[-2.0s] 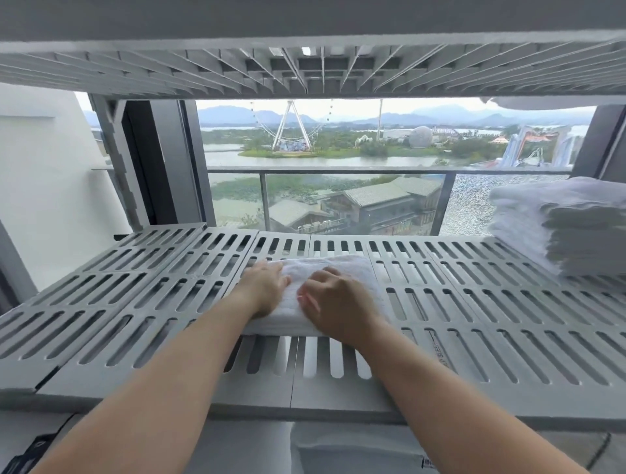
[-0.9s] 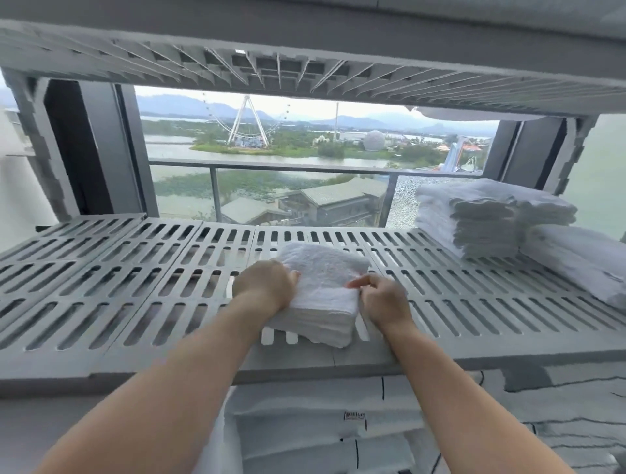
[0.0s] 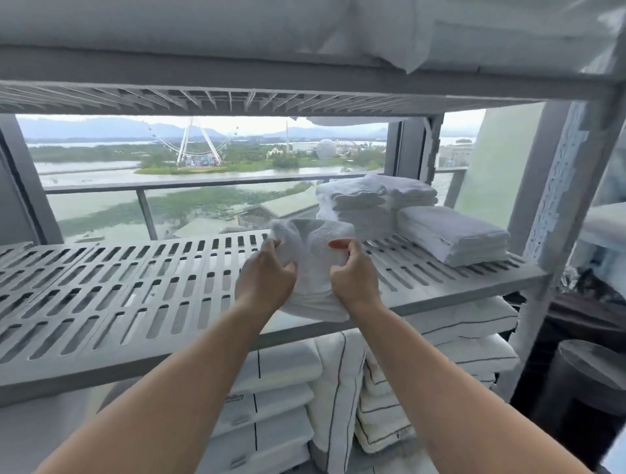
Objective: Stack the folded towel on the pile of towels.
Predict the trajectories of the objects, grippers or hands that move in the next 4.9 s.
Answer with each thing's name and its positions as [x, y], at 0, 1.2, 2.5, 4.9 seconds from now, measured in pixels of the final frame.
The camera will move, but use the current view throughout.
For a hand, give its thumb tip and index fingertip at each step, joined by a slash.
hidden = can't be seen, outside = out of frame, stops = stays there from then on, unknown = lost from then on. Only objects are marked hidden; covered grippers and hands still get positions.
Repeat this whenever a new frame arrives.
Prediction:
folded white towels: [313, 266] [451, 211] [451, 213] [456, 213]
left hand: [292, 260]/[276, 243] [442, 193]/[438, 206] [404, 199]/[408, 201] [423, 196]/[416, 198]
right hand: [339, 272]/[330, 245] [485, 203]/[470, 197] [471, 219]/[464, 208] [462, 224]/[460, 209]

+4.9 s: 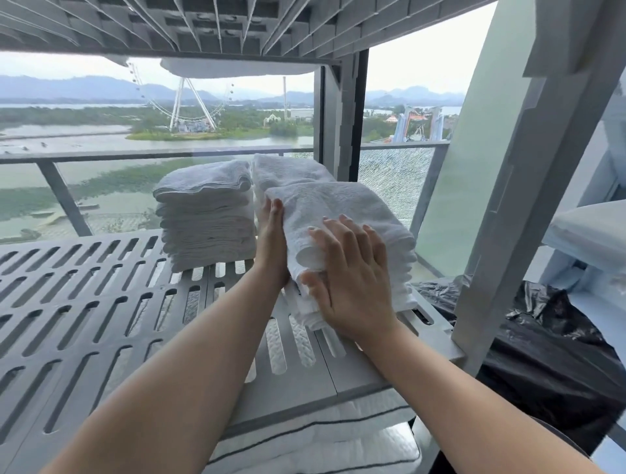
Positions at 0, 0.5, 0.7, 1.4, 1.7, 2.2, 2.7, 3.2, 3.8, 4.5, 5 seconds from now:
folded white towels: [342, 227] [346, 226] [347, 227] [328, 242] stops
left hand: [278, 199]/[286, 198] [292, 211]/[294, 202] [298, 222]/[288, 198] [254, 200]/[252, 185] [230, 164]/[231, 148] [249, 180]/[246, 186] [249, 180]/[248, 185] [250, 170]/[247, 183] [255, 173]/[261, 165] [150, 151]/[153, 161] [192, 220]/[183, 218]
right hand: [306, 262]/[318, 230] [309, 258]/[320, 236] [323, 257]/[332, 243] [294, 177]/[297, 191] [289, 160]/[288, 165] [255, 208]/[268, 180] [283, 189]/[281, 188] [270, 168]/[279, 184] [264, 184]/[276, 172] [208, 157]/[213, 145] [203, 203]/[195, 192]

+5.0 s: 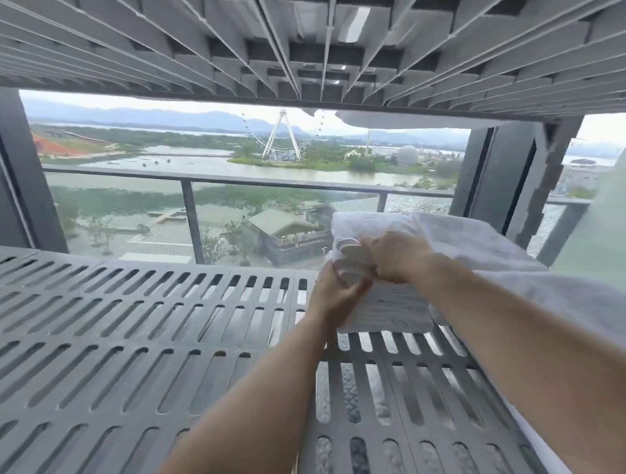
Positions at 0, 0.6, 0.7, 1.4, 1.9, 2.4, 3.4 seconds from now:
left hand: [371, 280]/[351, 271] [344, 303]/[351, 269] [336, 285]/[349, 261] [331, 239]/[362, 255] [344, 239]/[372, 261] [344, 235]/[367, 256] [348, 264]/[355, 265]
right hand: [377, 260]/[365, 245] [381, 263]/[374, 244] [375, 272]/[375, 247] [353, 275]/[369, 252] [362, 272]/[374, 254] [364, 271]/[369, 252] [371, 313]/[380, 294]

